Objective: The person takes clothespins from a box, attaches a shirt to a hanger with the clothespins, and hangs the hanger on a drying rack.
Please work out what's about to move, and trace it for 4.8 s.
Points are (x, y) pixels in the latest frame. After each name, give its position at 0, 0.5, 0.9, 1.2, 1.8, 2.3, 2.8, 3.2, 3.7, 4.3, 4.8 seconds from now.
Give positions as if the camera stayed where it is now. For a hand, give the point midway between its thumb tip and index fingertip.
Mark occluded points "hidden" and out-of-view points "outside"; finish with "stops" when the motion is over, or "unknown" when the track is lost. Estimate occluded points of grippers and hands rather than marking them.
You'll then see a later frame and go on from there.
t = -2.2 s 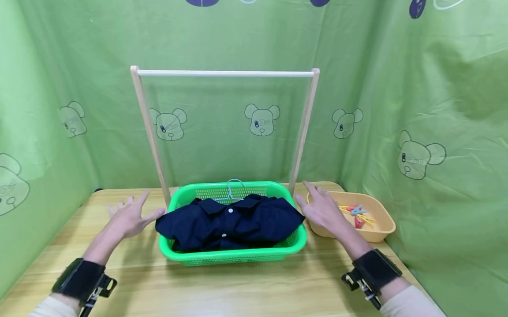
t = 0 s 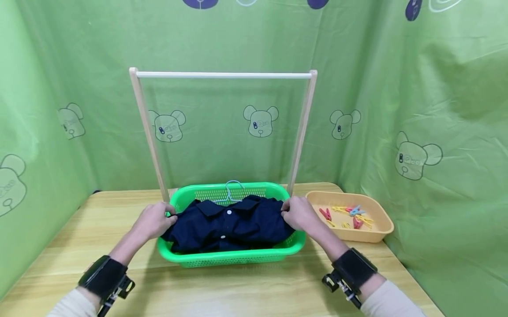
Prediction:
navy collared shirt: (228, 225) (228, 222) (228, 216) (228, 213) (231, 208) stops
light blue wire hanger: (229, 196) (229, 188) (229, 172) (230, 163) (234, 154) (236, 155) (237, 154) (236, 158) stops
left hand: (191, 216) (189, 210) (186, 201) (187, 192) (187, 187) (186, 189) (185, 189) (185, 195) stops
right hand: (293, 210) (295, 205) (298, 195) (298, 188) (304, 180) (305, 180) (307, 180) stops

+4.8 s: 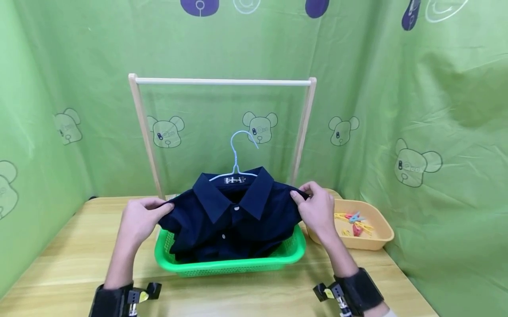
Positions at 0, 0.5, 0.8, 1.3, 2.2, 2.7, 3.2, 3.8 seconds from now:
right hand: (307, 191) (306, 192) (305, 192) (306, 192) (306, 188) (307, 188) (314, 184) (325, 184)

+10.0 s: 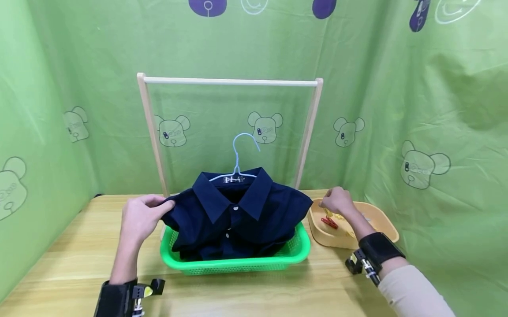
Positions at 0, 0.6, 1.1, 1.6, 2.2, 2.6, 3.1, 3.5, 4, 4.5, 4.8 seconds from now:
light blue wire hanger: (237, 167) (237, 167) (237, 167) (237, 167) (238, 167) (237, 167) (236, 160) (235, 147) (236, 150) (237, 158) (237, 166)
yellow clothespin: (327, 211) (313, 188) (305, 175) (293, 169) (272, 168) (257, 170) (239, 172) (225, 173) (209, 174) (197, 176) (192, 179)
right hand: (335, 204) (323, 182) (315, 170) (304, 162) (283, 161) (267, 163) (249, 167) (236, 167) (221, 168) (211, 172) (206, 175)

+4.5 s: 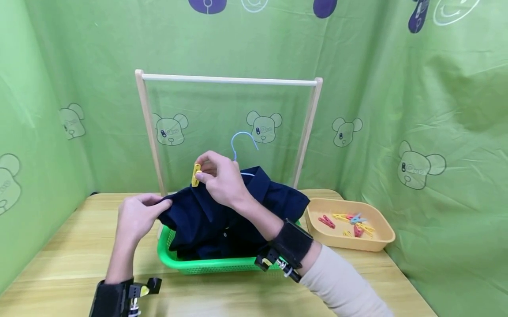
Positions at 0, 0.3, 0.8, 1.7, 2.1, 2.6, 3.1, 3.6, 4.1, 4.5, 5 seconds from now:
navy collared shirt: (230, 217) (230, 218) (227, 221) (226, 225) (225, 226) (224, 227) (223, 228) (224, 227) (225, 226) (225, 226) (228, 220)
light blue wire hanger: (235, 157) (235, 165) (235, 166) (236, 167) (235, 167) (235, 167) (234, 167) (235, 167) (235, 167) (236, 169) (235, 157)
yellow clothespin: (195, 174) (190, 177) (188, 181) (187, 184) (186, 185) (185, 184) (182, 183) (183, 182) (183, 183) (180, 187) (180, 187)
right hand: (209, 171) (204, 174) (202, 177) (200, 182) (198, 184) (194, 180) (193, 181) (193, 181) (193, 177) (196, 175) (214, 169)

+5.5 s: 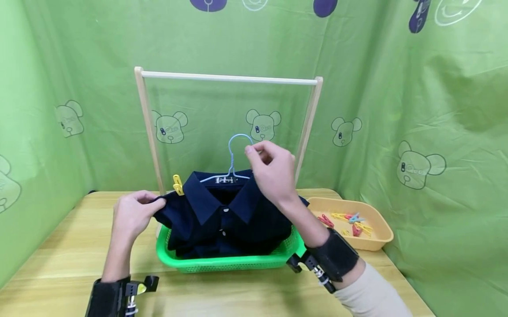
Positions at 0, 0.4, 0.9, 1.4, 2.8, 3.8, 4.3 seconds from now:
right hand: (259, 152) (289, 146) (314, 155) (332, 177) (337, 216) (334, 218) (332, 218)

